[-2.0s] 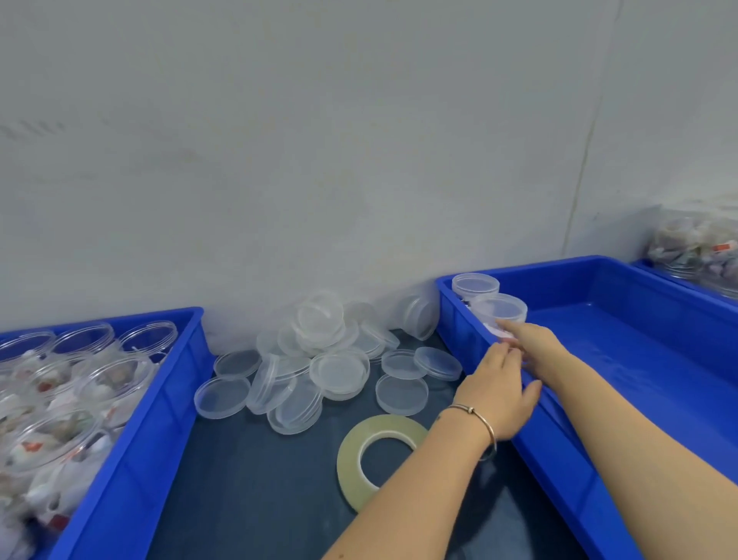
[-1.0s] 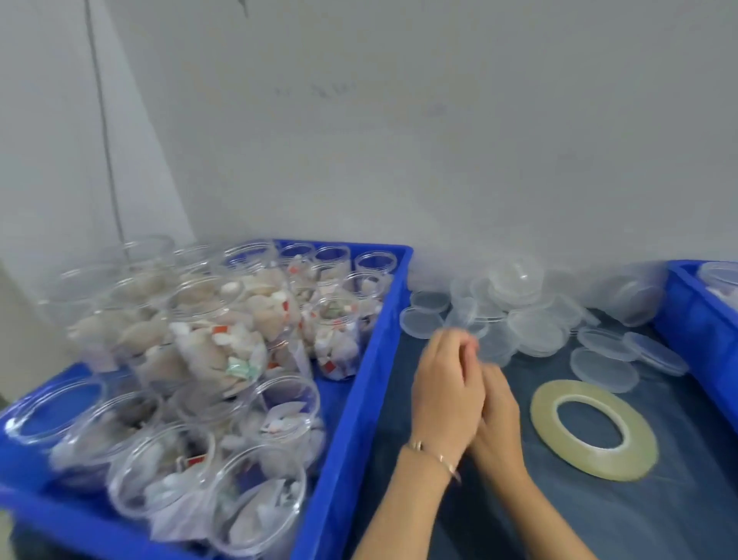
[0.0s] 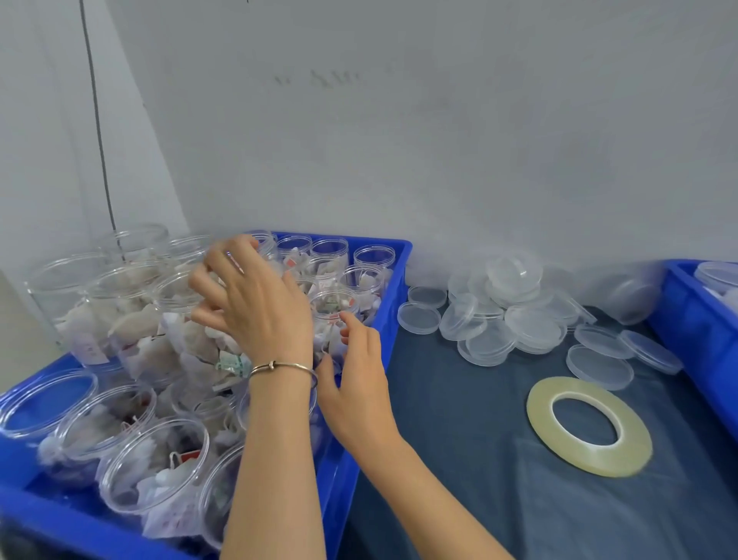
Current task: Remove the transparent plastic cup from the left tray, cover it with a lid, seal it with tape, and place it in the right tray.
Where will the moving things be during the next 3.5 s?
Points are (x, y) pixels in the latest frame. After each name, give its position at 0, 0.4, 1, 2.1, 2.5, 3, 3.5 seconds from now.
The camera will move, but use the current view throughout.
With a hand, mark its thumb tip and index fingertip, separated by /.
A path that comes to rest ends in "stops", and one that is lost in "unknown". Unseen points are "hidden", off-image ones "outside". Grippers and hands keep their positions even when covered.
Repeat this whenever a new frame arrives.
clear plastic cup of sachets: (265, 286) (268, 280) (365, 250) (543, 419) (551, 419) (551, 419) (558, 419)
round translucent plastic lid: (600, 367) (600, 367) (600, 367) (600, 367) (673, 402) (660, 385) (621, 366)
left hand: (276, 277)/(255, 250) (260, 277)/(263, 261) (391, 267)/(388, 259) (581, 450)/(525, 386) (585, 451)/(529, 385) (582, 451)/(531, 387) (584, 451)/(538, 362)
right hand: (323, 351)/(337, 308) (325, 351)/(337, 308) (346, 336)/(406, 278) (593, 400)/(608, 380) (641, 418)/(654, 421) (694, 378)/(683, 388) (648, 325)/(659, 353)

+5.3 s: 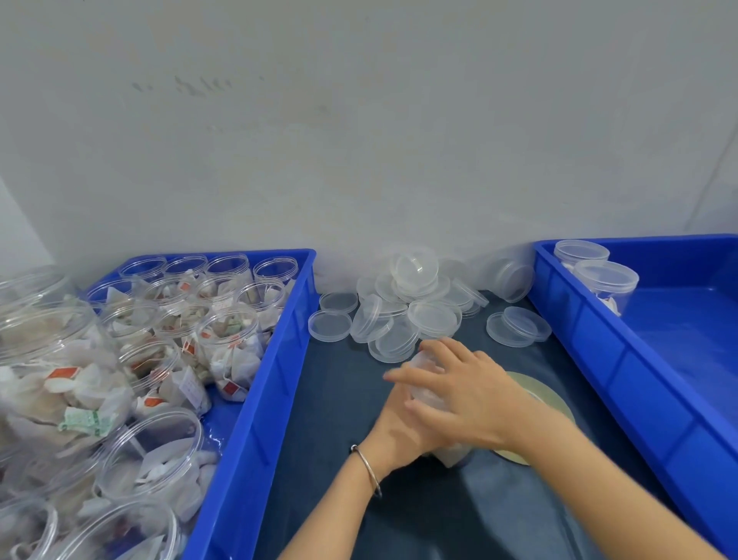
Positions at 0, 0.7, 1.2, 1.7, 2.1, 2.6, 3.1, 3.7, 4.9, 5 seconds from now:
clear plastic cup of sachets: (439, 410) (440, 403) (458, 411) stops
round translucent plastic lid: (436, 372) (438, 374) (454, 373) stops
yellowish roll of clear tape: (522, 416) (522, 416) (576, 427) (558, 416) (581, 421) (590, 424) (590, 428) (588, 429) (576, 439) (579, 437)
left hand: (457, 436)/(439, 375) (478, 427)/(431, 370) (458, 359)/(431, 321) (514, 383)/(500, 336) (513, 386)/(504, 351) (511, 399)/(498, 367) (518, 407)/(501, 388) (511, 405)/(499, 377) (474, 379)/(484, 401) (472, 379)/(480, 399)
right hand: (404, 401)/(389, 368) (503, 422)/(513, 393) (575, 390)/(573, 435) (544, 455)/(532, 441) (556, 456)/(540, 432) (559, 462)/(543, 437) (562, 469)/(544, 441) (560, 466)/(538, 450) (555, 477)/(541, 455) (555, 472)/(538, 450)

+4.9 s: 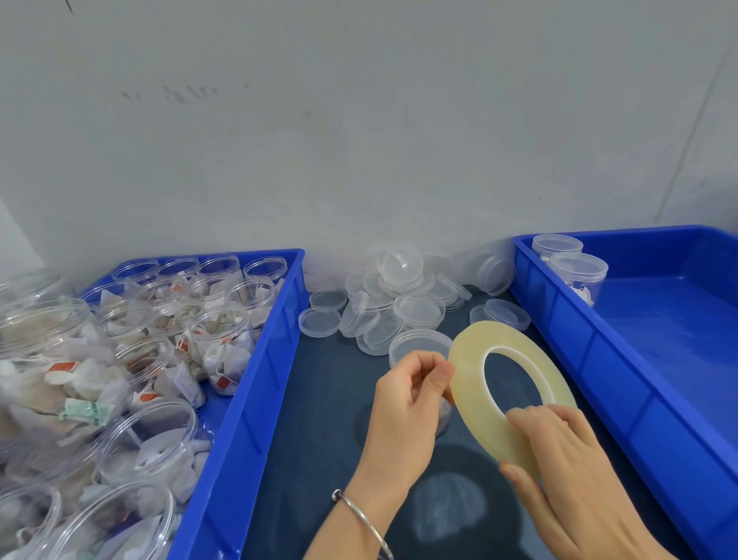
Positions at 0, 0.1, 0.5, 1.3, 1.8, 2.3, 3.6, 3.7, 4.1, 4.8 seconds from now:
yellowish roll of clear tape: (512, 393) (513, 390) (511, 393) (507, 403) (517, 409) (542, 377) (526, 371) (525, 370) (523, 370) (518, 372)
left hand: (445, 359)/(454, 378) (443, 358)/(450, 376) (468, 381)/(455, 364) (442, 363)/(457, 364) (451, 374)/(457, 373) (406, 377)/(406, 384) (396, 389)/(396, 399) (395, 388)/(395, 398) (392, 386)/(393, 395) (395, 377)/(395, 385)
right hand: (511, 438)/(504, 423) (511, 433)/(501, 419) (513, 436)/(499, 430) (507, 448)/(495, 433) (505, 449)/(504, 441) (501, 387)/(480, 337) (477, 379)/(464, 352) (475, 375)/(464, 352) stops

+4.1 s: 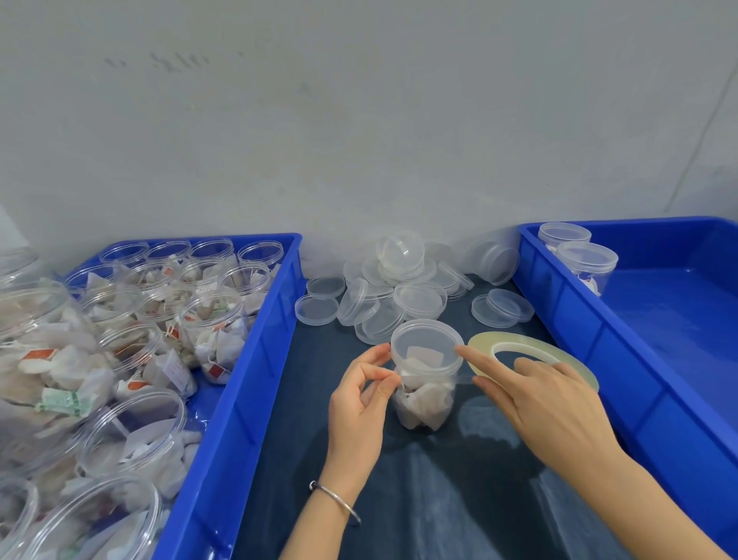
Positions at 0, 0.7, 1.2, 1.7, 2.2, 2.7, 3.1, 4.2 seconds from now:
clear plastic cup of sachets: (424, 376) (425, 375) (425, 372) (427, 372) (415, 381) (421, 392) (426, 384) (429, 395)
round translucent plastic lid: (427, 345) (427, 344) (427, 342) (428, 343) (415, 351) (422, 362) (426, 355) (430, 364)
yellowish roll of clear tape: (532, 365) (525, 366) (520, 361) (529, 359) (541, 340) (484, 311) (492, 320) (508, 330)
left hand: (392, 378)/(394, 388) (396, 369)/(395, 377) (392, 354)/(398, 329) (464, 382)/(413, 336) (440, 404)/(405, 344) (438, 424)/(407, 341) (432, 408)/(400, 320) (443, 416)/(427, 337)
right hand: (481, 372)/(467, 342) (479, 368)/(467, 343) (477, 363)/(465, 347) (479, 370)/(475, 335) (525, 358)/(552, 372) (457, 332)/(479, 335) (465, 339)/(489, 343) (501, 344)/(510, 346)

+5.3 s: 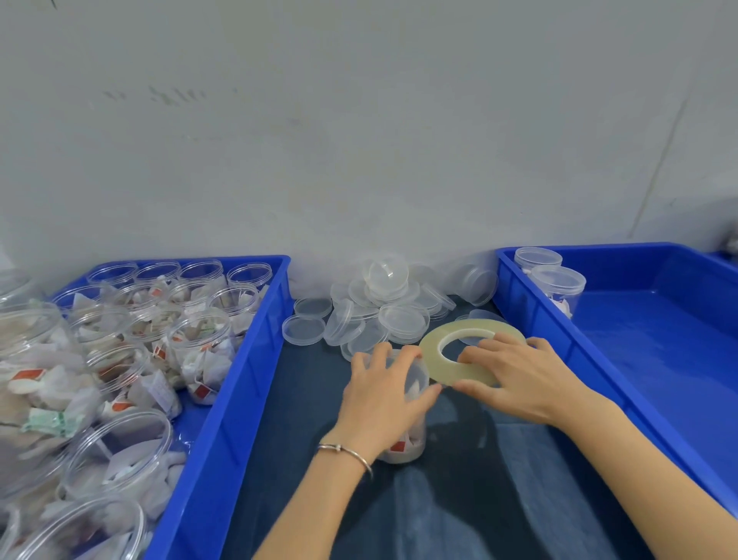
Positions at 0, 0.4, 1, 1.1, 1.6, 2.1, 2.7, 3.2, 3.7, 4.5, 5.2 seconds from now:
clear plastic cup of sachets: (399, 409) (399, 410) (400, 408) (398, 408) (395, 397) (396, 378) (384, 367) (482, 326) (608, 334) (562, 317) (562, 317)
round translucent plastic lid: (399, 372) (403, 376) (401, 373) (399, 373) hidden hidden (384, 339) (476, 315) (608, 316) (569, 305) (569, 305)
yellowish roll of clear tape: (473, 351) (474, 344) (479, 344) (476, 345) (485, 353) (498, 352) (473, 400) (464, 403) stops
left hand: (444, 390)/(427, 354) (427, 405)/(436, 371) (441, 379)/(434, 368) (438, 381)/(431, 368) (432, 365)/(427, 352) (427, 352)/(423, 339) (410, 343)/(406, 334) (510, 333)/(518, 300) unknown
right hand: (451, 377)/(466, 371) (459, 372)/(480, 371) (454, 366)/(478, 370) (452, 366)/(475, 370) (448, 367)/(478, 377) (445, 359)/(473, 373) (435, 408)/(457, 421) (466, 339)/(471, 289) (589, 335)/(624, 325) (410, 317)/(395, 291) (159, 393)/(170, 340)

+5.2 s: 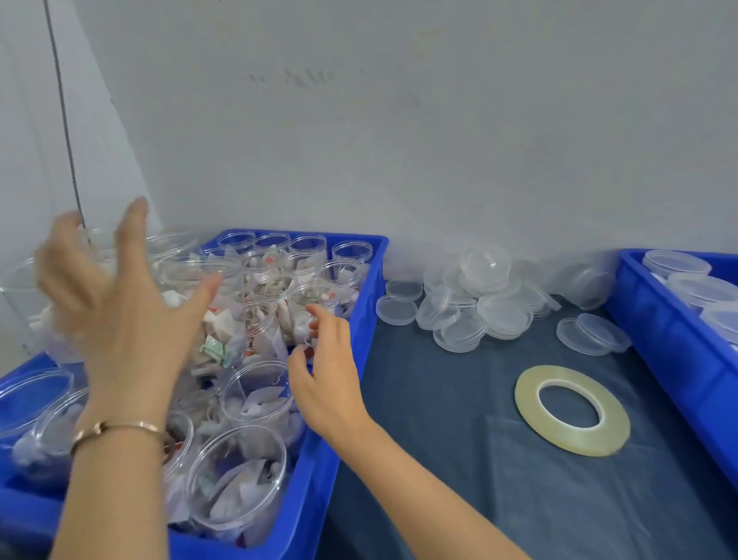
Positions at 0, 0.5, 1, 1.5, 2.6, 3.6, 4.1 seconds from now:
clear cup of sachets with green packet: (205, 315) (240, 302) (433, 324) (477, 384) (510, 407) (511, 409) (515, 418)
round translucent plastic lid: (504, 314) (504, 314) (504, 314) (504, 314) (515, 369) (520, 372) (519, 384)
left hand: (225, 281)/(170, 225) (273, 290)/(252, 287) (470, 347)/(449, 337) (507, 403)/(470, 353) (528, 429)/(497, 376) (532, 441)/(503, 340) (533, 421)/(534, 388)
right hand: (294, 346)/(304, 301) (258, 353)/(301, 289) (407, 369)/(431, 332) (530, 364)/(527, 322) (506, 355)/(483, 329) (492, 398)/(468, 351) (481, 405)/(475, 372)

